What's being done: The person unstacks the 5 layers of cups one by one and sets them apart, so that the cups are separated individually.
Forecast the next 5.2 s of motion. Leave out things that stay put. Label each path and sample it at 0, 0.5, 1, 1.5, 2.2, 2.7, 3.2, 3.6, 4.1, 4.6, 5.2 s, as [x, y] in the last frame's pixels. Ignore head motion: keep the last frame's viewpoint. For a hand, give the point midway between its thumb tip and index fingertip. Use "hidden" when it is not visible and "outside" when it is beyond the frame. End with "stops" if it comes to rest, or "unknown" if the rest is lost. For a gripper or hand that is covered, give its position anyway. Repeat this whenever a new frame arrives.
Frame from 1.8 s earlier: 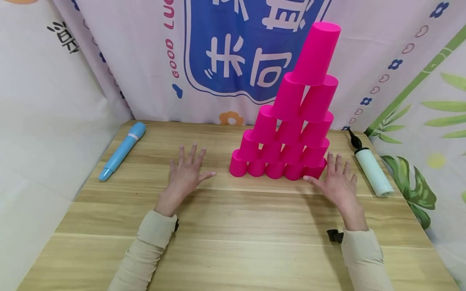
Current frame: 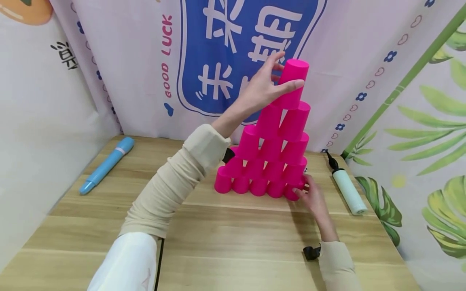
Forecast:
pink plastic cup: [292, 82] [292, 83] [265, 69] [185, 106] [197, 146] stops
pink plastic cup: [269, 120] [269, 120] [269, 120] [269, 120] [269, 120] [269, 120] [269, 120] [270, 117] [267, 111] [206, 89] [175, 118]
left hand: [284, 70] [287, 80] [258, 67] [178, 100] [190, 143] [187, 137] [242, 88] [266, 105] [262, 104] [198, 82] [166, 111]

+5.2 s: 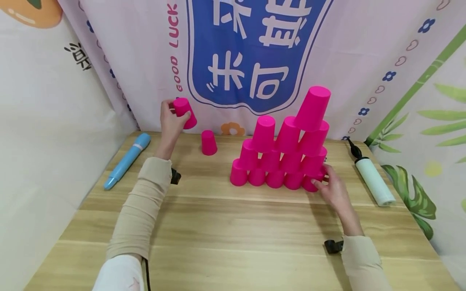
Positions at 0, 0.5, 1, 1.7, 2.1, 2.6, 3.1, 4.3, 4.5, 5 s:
pink plastic cup: [185, 113] [186, 133] [191, 140] [188, 138] stops
pink plastic cup: [313, 108] [313, 108] [313, 108] [313, 108] [313, 108] [313, 107] [314, 107] [202, 123] [203, 139] [197, 149]
left hand: [177, 106] [178, 127] [183, 136] [186, 107] [263, 83] [309, 99] [309, 102] [195, 120] [193, 133] [188, 144]

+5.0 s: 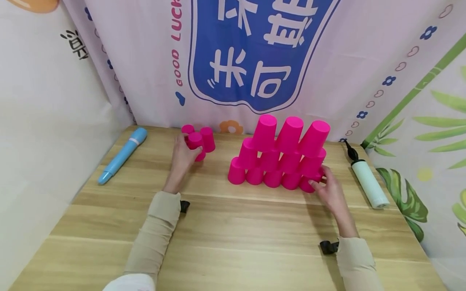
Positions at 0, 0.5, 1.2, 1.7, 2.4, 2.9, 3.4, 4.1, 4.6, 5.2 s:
pink plastic cup: [264, 133] [264, 133] [264, 133] [264, 133] [264, 133] [269, 131] [245, 129] [187, 131] [174, 132] [176, 138]
left hand: [188, 141] [188, 145] [188, 140] [210, 120] [257, 125] [262, 127] [237, 126] [179, 127] [168, 128] [169, 136]

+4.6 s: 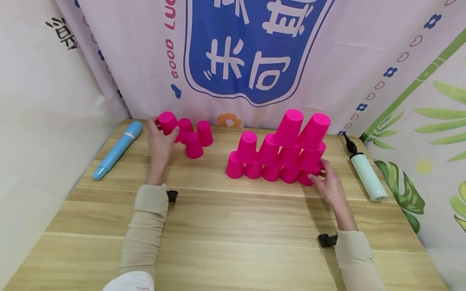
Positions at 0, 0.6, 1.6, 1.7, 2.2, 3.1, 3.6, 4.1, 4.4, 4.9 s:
pink plastic cup: [170, 127] [172, 133] [177, 142] stops
pink plastic cup: [289, 128] [289, 128] [289, 128] [289, 128] [289, 128] [282, 120] [170, 105] [153, 121] [160, 125] [164, 127]
left hand: [163, 122] [165, 131] [188, 111] [209, 110] [278, 114] [275, 115] [162, 99] [144, 115] [151, 121] [156, 122]

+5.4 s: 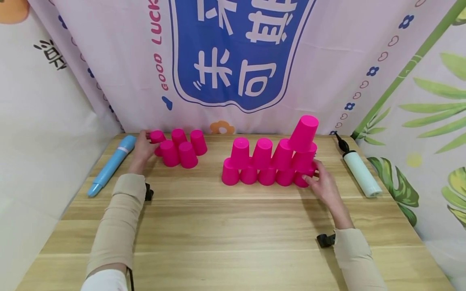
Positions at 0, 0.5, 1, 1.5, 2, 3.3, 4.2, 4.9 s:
pink plastic cup: [304, 134] [304, 134] [304, 134] [304, 134] [304, 132] [228, 133] [177, 158] [177, 166]
left hand: [150, 137] [136, 129] [185, 113] [254, 126] [299, 124] [221, 128] [169, 152] [170, 160]

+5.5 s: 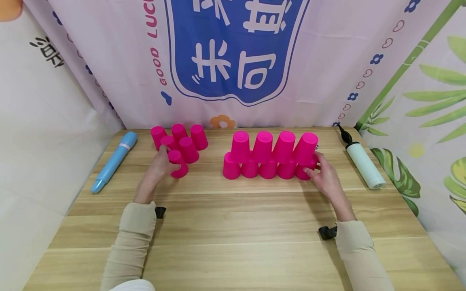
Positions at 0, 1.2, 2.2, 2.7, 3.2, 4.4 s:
pink plastic cup: [177, 163] [167, 160] stops
pink plastic cup: [240, 147] [240, 147] [229, 142] [195, 148] [196, 159] [196, 162]
left hand: [169, 158] [210, 148] [225, 136] [190, 142] [191, 154] [189, 151]

